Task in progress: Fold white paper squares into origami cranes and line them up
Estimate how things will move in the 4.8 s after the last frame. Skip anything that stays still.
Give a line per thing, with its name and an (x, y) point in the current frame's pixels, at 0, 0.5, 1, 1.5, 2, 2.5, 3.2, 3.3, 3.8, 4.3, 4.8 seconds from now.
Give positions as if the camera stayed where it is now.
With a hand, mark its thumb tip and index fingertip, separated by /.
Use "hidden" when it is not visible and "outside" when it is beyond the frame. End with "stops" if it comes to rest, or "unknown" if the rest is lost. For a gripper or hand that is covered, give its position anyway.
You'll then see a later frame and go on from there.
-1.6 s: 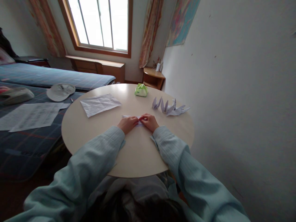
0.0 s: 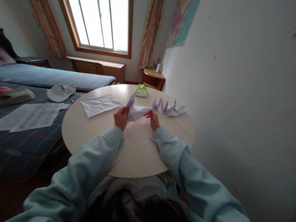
partly folded white origami paper: (136, 111) (135, 112) (138, 115) (138, 117) (139, 117) (137, 121) stops
left hand: (128, 108)/(129, 108) (131, 111)/(133, 112) (138, 115)/(139, 116) (140, 117)/(141, 118) (138, 117)/(140, 119) (133, 121)/(136, 118) (133, 120)/(137, 120) (133, 119)/(136, 120) (135, 119)/(133, 123) (133, 121)/(133, 117) (134, 122)/(135, 117)
right hand: (150, 109)/(143, 113) (141, 114)/(141, 116) (141, 114)/(141, 117) (140, 118)/(142, 118) (141, 118)/(141, 118) (141, 120)/(141, 120) (141, 121)/(141, 120) (141, 121)/(141, 120) (141, 121)/(140, 119) (139, 122)/(139, 118) (138, 123)/(138, 119)

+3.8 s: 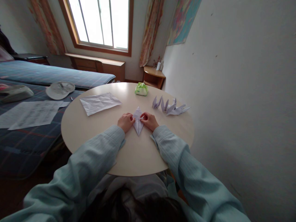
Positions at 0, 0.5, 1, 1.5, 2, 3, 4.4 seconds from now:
left hand: (135, 118)/(133, 122) (133, 120)/(133, 116) (134, 121)/(135, 116) (134, 120)/(135, 116) (134, 120)/(136, 117) (136, 120)/(137, 120) (136, 120)/(138, 120)

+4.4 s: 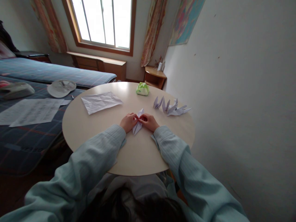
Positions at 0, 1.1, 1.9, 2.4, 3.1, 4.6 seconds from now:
partly folded white origami paper: (138, 123) (138, 121) (139, 121) (139, 122) (141, 122) (141, 116)
right hand: (138, 120)/(139, 120) (141, 119)/(140, 117) (140, 119)/(143, 116) (140, 120)/(142, 119) (140, 116)/(141, 119) (144, 114)/(146, 114)

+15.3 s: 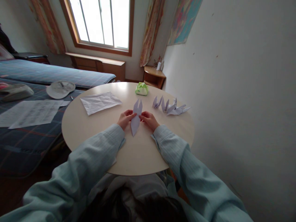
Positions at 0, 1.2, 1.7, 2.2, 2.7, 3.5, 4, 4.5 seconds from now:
left hand: (138, 114)/(135, 113) (139, 116)/(139, 115) (139, 115)/(139, 108) (139, 116)/(141, 111) (137, 119)/(141, 113) stops
right hand: (139, 116)/(140, 116) (139, 115)/(140, 116) (141, 113)/(143, 111) (142, 113)/(145, 109) stops

